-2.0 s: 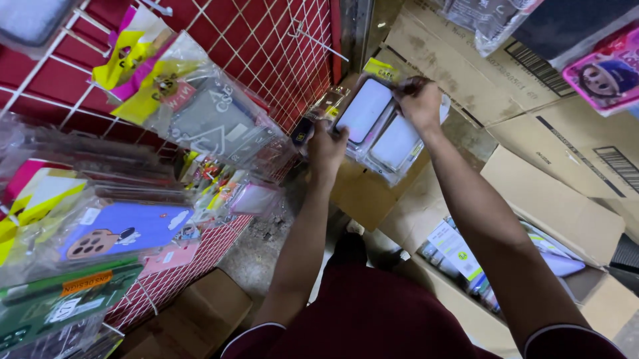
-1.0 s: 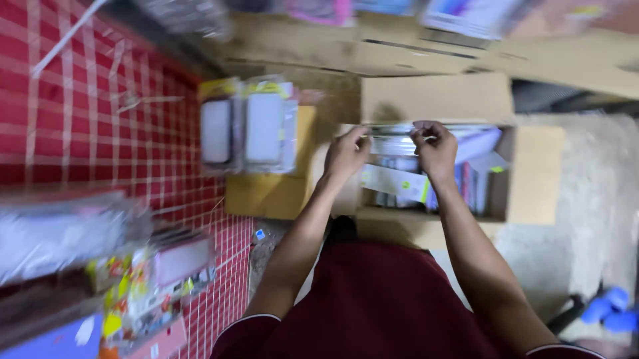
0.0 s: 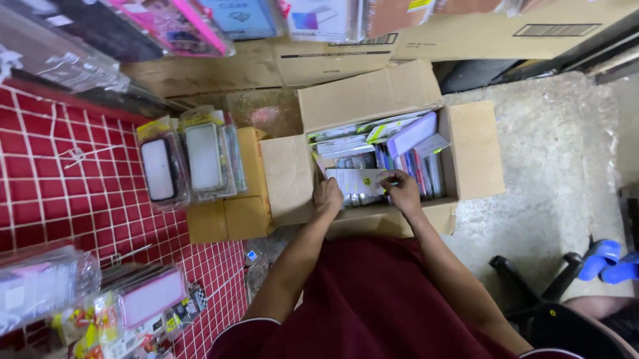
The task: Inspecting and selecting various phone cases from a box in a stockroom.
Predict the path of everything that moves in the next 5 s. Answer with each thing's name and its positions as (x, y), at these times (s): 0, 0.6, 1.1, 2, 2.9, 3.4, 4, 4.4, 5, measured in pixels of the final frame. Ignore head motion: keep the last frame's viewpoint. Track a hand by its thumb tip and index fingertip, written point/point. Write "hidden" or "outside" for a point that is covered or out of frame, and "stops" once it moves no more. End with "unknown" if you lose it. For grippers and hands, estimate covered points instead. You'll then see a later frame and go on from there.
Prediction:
red-rimmed clear phone case: hidden (365, 167) (382, 146) (389, 134) (375, 140) (367, 148) (358, 158) (338, 185) (344, 165)
clear sleeve with yellow CASE header: hidden (363, 158) (382, 137) (393, 126) (380, 128) (375, 129) (379, 122) (393, 107) (380, 113)
left hand: (333, 190)/(334, 190) (354, 177)/(355, 170) (380, 203)/(378, 178) (369, 206)/(368, 198) (350, 183)/(351, 179) (341, 189)/(344, 184) (334, 188)/(337, 188) (312, 212)/(310, 197) (320, 195)/(316, 180)
right hand: (381, 182)/(380, 176) (373, 162)/(364, 156) (399, 142)/(374, 133) (415, 122)/(379, 112) (409, 128)/(380, 115) (421, 109)/(400, 94) (392, 122)/(372, 116) (407, 108)/(398, 91) (391, 119)/(371, 109)

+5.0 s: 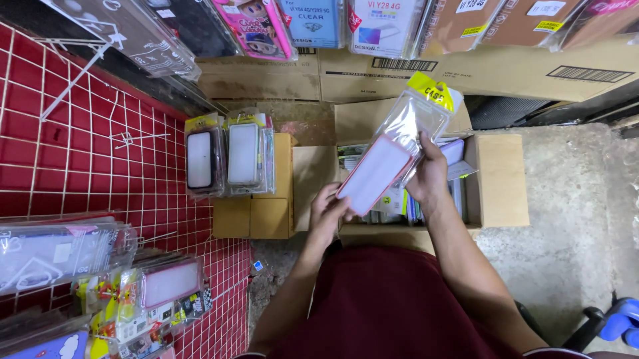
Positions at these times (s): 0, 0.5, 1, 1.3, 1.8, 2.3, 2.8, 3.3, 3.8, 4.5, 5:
red-rimmed clear phone case: (373, 175) (401, 151) (393, 148) (354, 146) (261, 157) (239, 158) (239, 165) stops
clear sleeve with yellow CASE header: (414, 128) (408, 139) (396, 138) (356, 137) (261, 150) (238, 153) (239, 160) stops
flat white packet with lime-green markings: (387, 202) (387, 202) (387, 202) (387, 202) (387, 202) (387, 202) (387, 202) (387, 202) (387, 202) (369, 212) (380, 217)
left hand: (349, 199)/(346, 186) (377, 182)/(355, 160) (365, 180)/(360, 165) (334, 180)/(330, 170) (249, 193)/(246, 188) (225, 192)/(218, 189) (229, 189)/(217, 189) (292, 178)/(287, 172) (384, 205)/(386, 192) (380, 212)/(381, 211) (384, 210)/(372, 200)
right hand: (425, 134)/(406, 123) (441, 141)/(415, 128) (424, 137)/(396, 131) (377, 127)/(371, 109) (269, 130)/(266, 121) (243, 132)/(244, 129) (253, 128)/(258, 114) (324, 150)/(324, 140) (421, 198)/(423, 190) (425, 207)/(426, 202) (421, 211)/(422, 204)

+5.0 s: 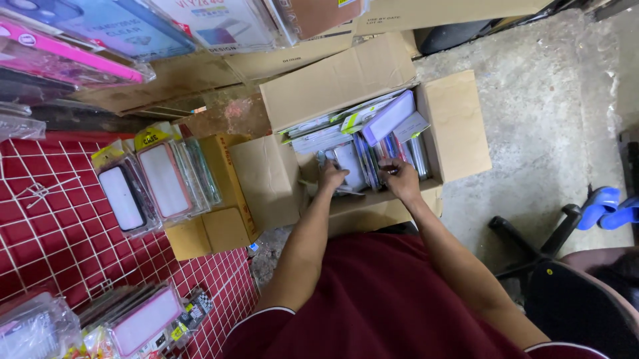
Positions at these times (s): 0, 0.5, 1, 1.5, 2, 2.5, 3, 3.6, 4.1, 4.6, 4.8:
grey-rimmed frosted phone case: (347, 166) (347, 169) (341, 157) (340, 148) (344, 143) (340, 136) (317, 157) (304, 193) (286, 170) (322, 140) (326, 138)
clear sleeve with pink label: (347, 166) (346, 165) (341, 147) (347, 130) (352, 128) (350, 121) (335, 115) (340, 105) (337, 110) (327, 128) (330, 127)
left hand: (349, 171)/(336, 162) (342, 174)/(335, 173) (328, 155)/(328, 141) (346, 233)/(346, 213) (331, 218)/(327, 206) (319, 187)/(317, 178) (304, 203)/(302, 194) (277, 226)/(277, 217) (262, 208)/(264, 198) (299, 186)/(279, 167) (297, 184)/(278, 168)
right hand: (380, 172)/(381, 163) (372, 174)/(374, 163) (347, 159)/(342, 149) (355, 138)/(342, 129) (375, 128)/(349, 122) (361, 139)/(340, 129) (356, 119)/(331, 112) (355, 106)/(334, 96) (346, 120)/(329, 112) (348, 137)/(328, 129) (351, 135)/(331, 127)

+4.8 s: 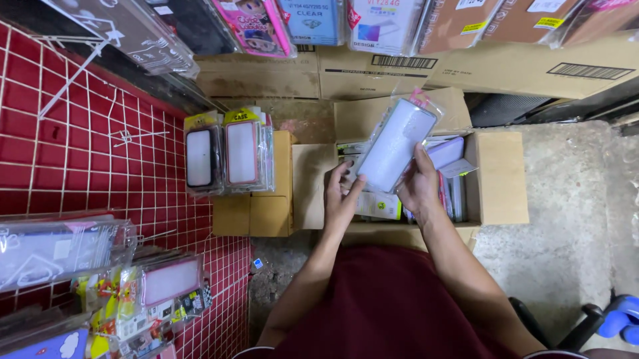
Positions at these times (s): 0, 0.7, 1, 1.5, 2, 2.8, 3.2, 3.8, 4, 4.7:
grey-rimmed frosted phone case: (396, 146) (353, 145) (279, 148) (203, 159) (207, 157) (199, 163) stops
clear sleeve with pink label: (399, 140) (355, 141) (279, 143) (204, 155) (207, 154) (199, 160) stops
left hand: (363, 177)/(349, 162) (326, 184)/(324, 175) (261, 192)/(260, 184) (188, 196)/(190, 193) (186, 196)/(182, 196) (347, 174)/(347, 167) (396, 207)/(401, 197) (407, 193)/(401, 188) (411, 196)/(403, 191) (408, 199)/(402, 195)
right hand: (421, 144)/(403, 137) (373, 130)/(365, 120) (286, 121)/(284, 117) (198, 131)/(199, 129) (213, 126)/(214, 111) (370, 169)/(371, 163) (421, 206)/(423, 199) (428, 211)/(430, 204) (428, 213)/(429, 206) (424, 212)/(424, 206)

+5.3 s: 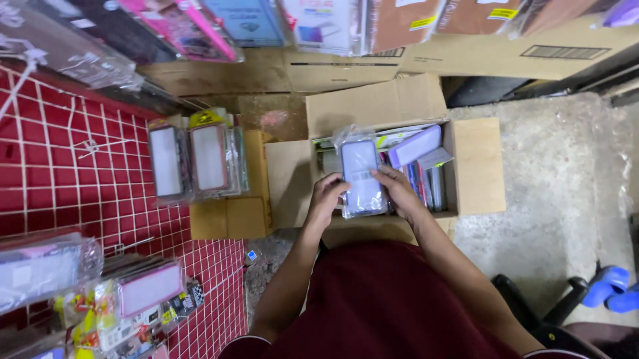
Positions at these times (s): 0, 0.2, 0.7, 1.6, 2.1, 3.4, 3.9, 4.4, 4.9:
blue-rimmed clear phone case: (361, 175) (359, 169) (362, 155) (367, 150) (369, 148) (349, 162) (344, 167) (325, 188) (341, 173)
plain clear plastic sleeve: (360, 172) (358, 165) (362, 149) (368, 146) (370, 145) (371, 136) (389, 126) (407, 120) (398, 119)
left hand: (349, 184)/(351, 182) (347, 183)/(349, 177) (351, 207)/(348, 185) (336, 221)/(343, 215) (344, 225)/(345, 214) (320, 193)/(321, 191) (314, 196)/(315, 192) (292, 210)/(292, 199) (308, 196)/(311, 185)
right hand: (374, 171)/(365, 168) (368, 164)/(360, 160) (378, 147)/(356, 142) (387, 138)/(354, 126) (395, 138)/(361, 123) (409, 121)/(387, 107) (396, 125)/(385, 114) (421, 117)/(409, 102) (405, 121)/(391, 109)

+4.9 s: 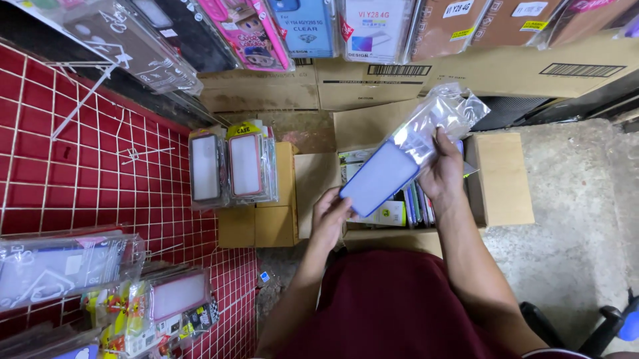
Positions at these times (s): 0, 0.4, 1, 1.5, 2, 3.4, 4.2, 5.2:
blue-rimmed clear phone case: (379, 178) (401, 154) (402, 149) (303, 161) (204, 183) (198, 181) stops
plain clear plastic sleeve: (435, 128) (417, 139) (410, 140) (306, 151) (203, 176) stops
left hand: (349, 201)/(350, 191) (372, 181)/(368, 167) (370, 177)/(355, 158) (287, 195)/(284, 190) (191, 219)/(194, 217) (352, 181)/(351, 172) (405, 191)/(399, 186) (398, 198)/(387, 187)
right hand: (443, 128)/(428, 119) (456, 135)/(424, 121) (442, 136)/(406, 126) (322, 129)/(313, 123) (210, 148)/(205, 149) (389, 170)/(388, 162) (438, 200)/(440, 193) (429, 202)/(430, 196)

